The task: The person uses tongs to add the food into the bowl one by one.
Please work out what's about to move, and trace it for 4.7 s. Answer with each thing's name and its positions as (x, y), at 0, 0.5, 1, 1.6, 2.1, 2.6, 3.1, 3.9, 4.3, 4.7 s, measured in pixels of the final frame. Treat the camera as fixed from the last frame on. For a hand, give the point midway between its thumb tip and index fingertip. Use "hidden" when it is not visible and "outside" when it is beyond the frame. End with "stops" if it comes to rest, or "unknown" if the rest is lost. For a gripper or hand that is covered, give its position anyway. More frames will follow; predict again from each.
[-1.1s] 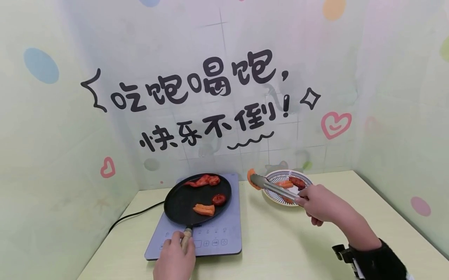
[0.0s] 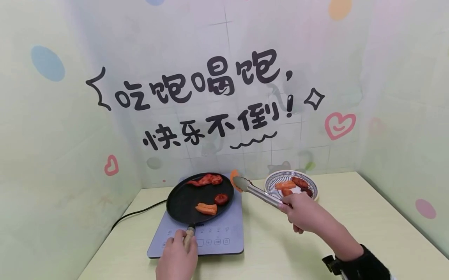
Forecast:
metal tongs with red handle: (265, 196) (255, 198) (243, 210) (226, 212) (218, 214) (211, 217) (214, 212) (233, 198) (281, 179) (318, 175)
curved orange pork belly strip: (234, 179) (225, 181) (210, 193) (193, 201) (187, 208) (181, 212) (189, 214) stops
right hand: (273, 212) (265, 215) (254, 226) (238, 222) (233, 222) (228, 223) (228, 220) (247, 212) (289, 196) (323, 192)

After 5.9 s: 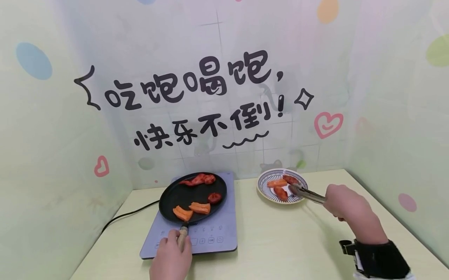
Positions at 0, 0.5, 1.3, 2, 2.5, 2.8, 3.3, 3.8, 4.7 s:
metal tongs with red handle: (313, 196) (314, 190) (308, 195) (310, 192) (309, 194) (311, 192) (311, 187) (309, 192) (309, 193)
dark purple food piece: (299, 191) (299, 191) (292, 189) (292, 187) (295, 187) (292, 186) (289, 185) (291, 185) (295, 184)
right hand: (326, 207) (324, 204) (317, 208) (318, 207) (319, 207) (317, 203) (316, 199) (316, 205) (316, 203)

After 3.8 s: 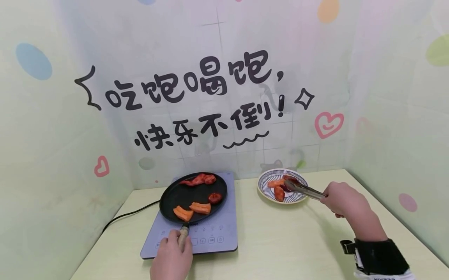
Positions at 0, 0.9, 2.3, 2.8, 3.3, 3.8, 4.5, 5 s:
metal tongs with red handle: (309, 192) (309, 193) (303, 168) (279, 173) (259, 187) (246, 195) (221, 188) (209, 194)
dark purple food piece: (292, 185) (295, 183) (275, 154) (251, 161) (229, 177) (217, 186) (196, 184) (188, 191)
right hand: (317, 205) (316, 203) (307, 183) (287, 190) (269, 203) (256, 208) (230, 199) (219, 202)

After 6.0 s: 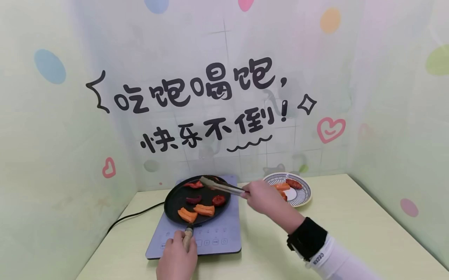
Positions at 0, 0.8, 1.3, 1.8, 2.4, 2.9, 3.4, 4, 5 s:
metal tongs with red handle: (227, 188) (287, 186) (291, 196) (286, 197) (282, 197) (282, 196) (283, 195) (280, 187) (236, 195)
straight orange pork belly strip: (282, 187) (282, 187) (282, 187) (282, 187) (282, 187) (279, 185) (279, 184) (272, 175) (226, 180)
right hand: (237, 197) (294, 198) (296, 210) (285, 205) (282, 206) (282, 204) (284, 206) (275, 185) (238, 212)

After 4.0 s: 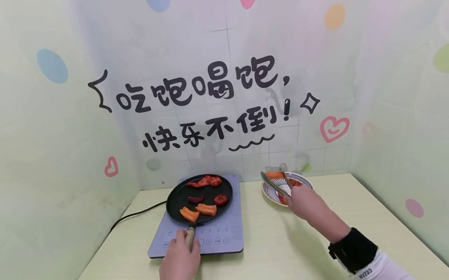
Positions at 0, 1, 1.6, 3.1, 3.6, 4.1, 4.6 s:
metal tongs with red handle: (282, 187) (238, 195) (228, 200) (239, 202) (265, 205) (296, 203) (296, 205)
straight orange pork belly strip: (274, 175) (228, 180) (220, 185) (218, 191) stops
right hand: (277, 185) (240, 212) (228, 214) (241, 218) (267, 220) (296, 216) (297, 218)

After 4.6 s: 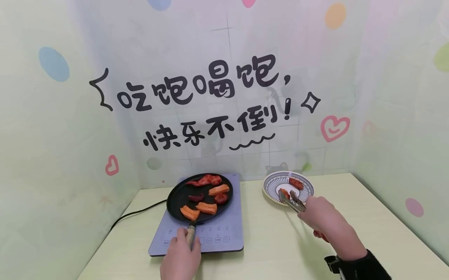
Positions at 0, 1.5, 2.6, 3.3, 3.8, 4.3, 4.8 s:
metal tongs with red handle: (296, 204) (301, 203) (294, 181) (230, 177) (217, 184) (218, 186) (218, 188)
reddish-brown chicken piece: (285, 194) (292, 194) (281, 162) (210, 162) (202, 179) (202, 181) (201, 183)
right hand: (298, 217) (301, 215) (292, 199) (241, 193) (231, 191) (232, 193) (233, 195)

